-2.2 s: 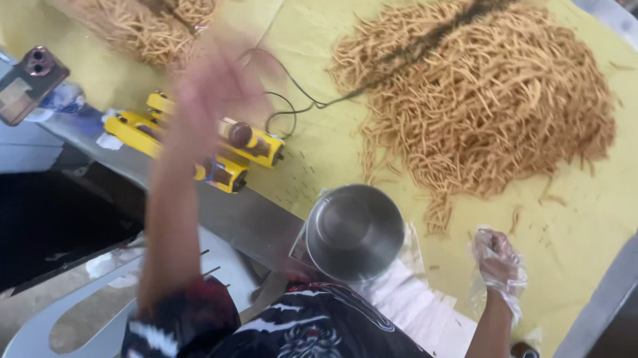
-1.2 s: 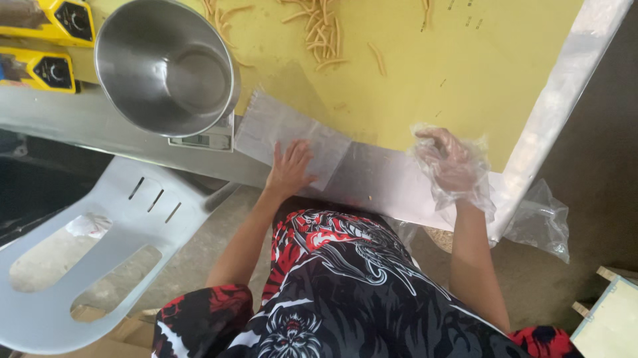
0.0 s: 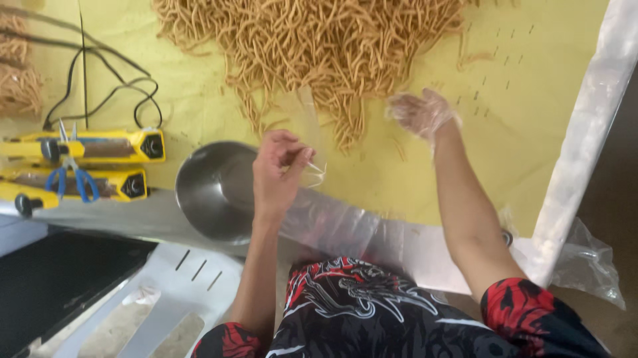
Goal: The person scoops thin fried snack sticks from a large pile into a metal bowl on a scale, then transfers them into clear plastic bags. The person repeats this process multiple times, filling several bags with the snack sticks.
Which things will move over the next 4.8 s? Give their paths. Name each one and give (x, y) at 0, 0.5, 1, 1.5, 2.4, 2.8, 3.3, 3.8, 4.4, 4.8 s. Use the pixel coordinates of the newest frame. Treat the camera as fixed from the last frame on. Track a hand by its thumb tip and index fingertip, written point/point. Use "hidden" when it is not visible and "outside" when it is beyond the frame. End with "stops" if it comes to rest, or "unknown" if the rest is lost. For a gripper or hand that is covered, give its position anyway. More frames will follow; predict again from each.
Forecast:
clear plastic bag: (304, 134) (323, 131) (280, 50) (292, 76) (305, 92) (295, 78) (307, 86) (322, 89) (312, 132) (216, 235)
handful of fried snack sticks: hidden hidden (401, 35) (411, 36) (293, 88) hidden hidden hidden hidden hidden
handful of fried snack sticks: hidden hidden hidden hidden hidden (356, 52) (378, 33) (348, 64) hidden hidden
left hand: (306, 150)/(296, 142) (307, 114)/(309, 108) (294, 99)/(297, 50) (331, 93)/(330, 56) (297, 106)/(268, 51) (300, 115)/(268, 47) (310, 112)/(288, 51) (322, 110)/(303, 55) (315, 149)/(293, 91) (192, 269)/(172, 203)
right hand: (425, 88)/(404, 95) (406, 41)/(384, 32) (420, 24)/(398, 11) (446, 30)/(418, 1) (366, 134)/(321, 161) (392, 46)/(354, 35) (412, 27)/(387, 10) (378, 57)/(379, 31) (446, 151)/(435, 145) (439, 171)/(440, 164)

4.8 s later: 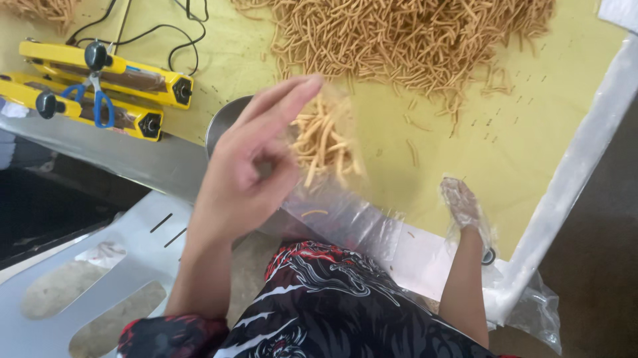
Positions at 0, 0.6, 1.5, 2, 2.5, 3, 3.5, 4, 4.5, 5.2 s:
clear plastic bag: (324, 139) (265, 158) (269, 140) (269, 140) (269, 140) (269, 140) (269, 140) (269, 140) (267, 134) hidden
left hand: (289, 167)/(318, 86) (248, 165)/(262, 130) (210, 205)/(206, 186) (220, 222)/(216, 204) (274, 177)/(276, 161) (275, 159)/(272, 143) (243, 193)/(237, 178) (208, 172)/(204, 154) (266, 160)/(271, 152) unknown
right hand: (444, 188)/(444, 183) (327, 214)/(322, 209) (345, 54)/(358, 46) (398, 68)/(423, 57) (418, 102)/(434, 89) (334, 128)/(345, 105) (402, 132)/(403, 122) (405, 168)/(402, 162) (398, 193)/(401, 183) (372, 177)/(381, 173)

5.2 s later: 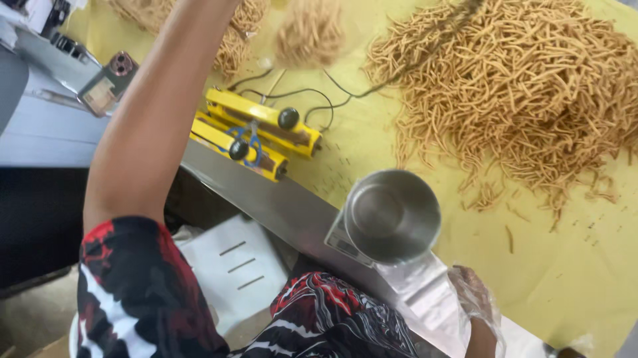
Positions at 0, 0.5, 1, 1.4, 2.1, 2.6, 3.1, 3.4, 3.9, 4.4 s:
clear plastic bag: hidden hidden hidden hidden (403, 295) (403, 295) (403, 295) (401, 292) (414, 303) (470, 333)
right hand: (453, 280)/(460, 276) (436, 282)/(441, 285) (429, 273)/(437, 274) (471, 319)/(475, 311) outside outside outside/(458, 357) outside/(453, 357) outside/(453, 350) (467, 337)/(463, 327)

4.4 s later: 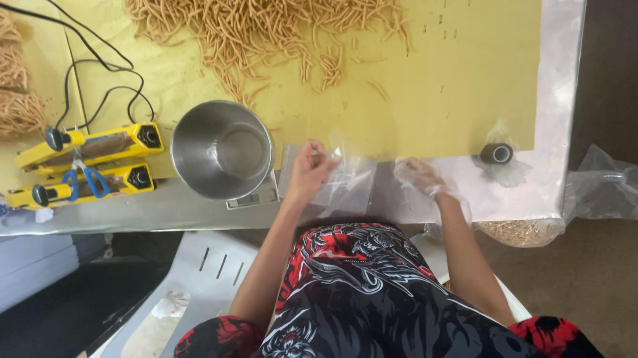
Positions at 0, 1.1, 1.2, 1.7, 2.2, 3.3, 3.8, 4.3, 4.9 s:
clear plastic bag: (337, 174) outside outside outside outside outside outside outside (271, 5)
left hand: (335, 158)/(328, 151) outside outside (286, 14)/outside (294, 10)/outside outside (262, 11)/outside (270, 21)/outside (277, 21)/outside
right hand: (397, 170)/(395, 165) outside outside outside outside outside (357, 67)/(328, 92) outside outside

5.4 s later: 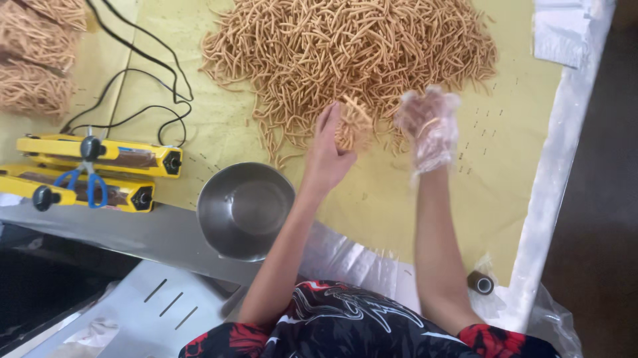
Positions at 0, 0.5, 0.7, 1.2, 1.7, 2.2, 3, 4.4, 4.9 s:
clear plastic bag: (350, 124) (354, 171) (335, 189) (264, 212) (278, 206) (281, 197) stops
left hand: (347, 153)/(333, 103) (341, 196)/(338, 150) (315, 225)/(325, 171) (238, 226)/(252, 189) (254, 233)/(262, 192) (270, 219)/(272, 189) (259, 221)/(259, 195) (231, 211)/(224, 188) (231, 214)/(221, 193)
right hand: (438, 122)/(437, 118) (405, 216)/(400, 209) (404, 219)/(400, 214) (427, 179)/(429, 174) (424, 108)/(423, 106) (392, 97)/(400, 92) (396, 129)/(402, 129) (395, 140)/(411, 132) (367, 139)/(377, 140)

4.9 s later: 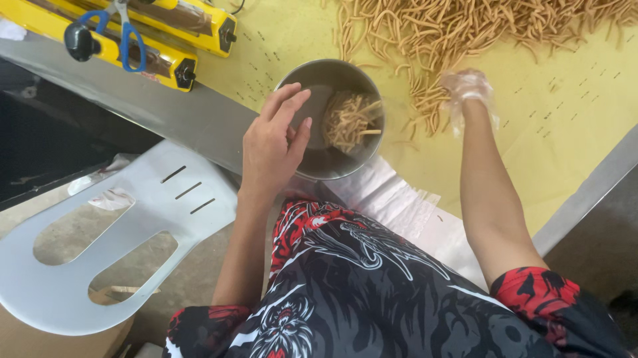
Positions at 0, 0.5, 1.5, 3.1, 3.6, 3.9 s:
clear plastic bag: (352, 121) (352, 121) (352, 121) hidden hidden outside
left hand: (308, 124)/(306, 93) (314, 133)/(313, 103) (321, 117)/(321, 85) unknown
right hand: (444, 80)/(453, 84) (481, 98)/(487, 93) (427, 107)/(435, 108) (452, 100)/(462, 86) (470, 99)/(454, 98) (439, 116)/(448, 97)

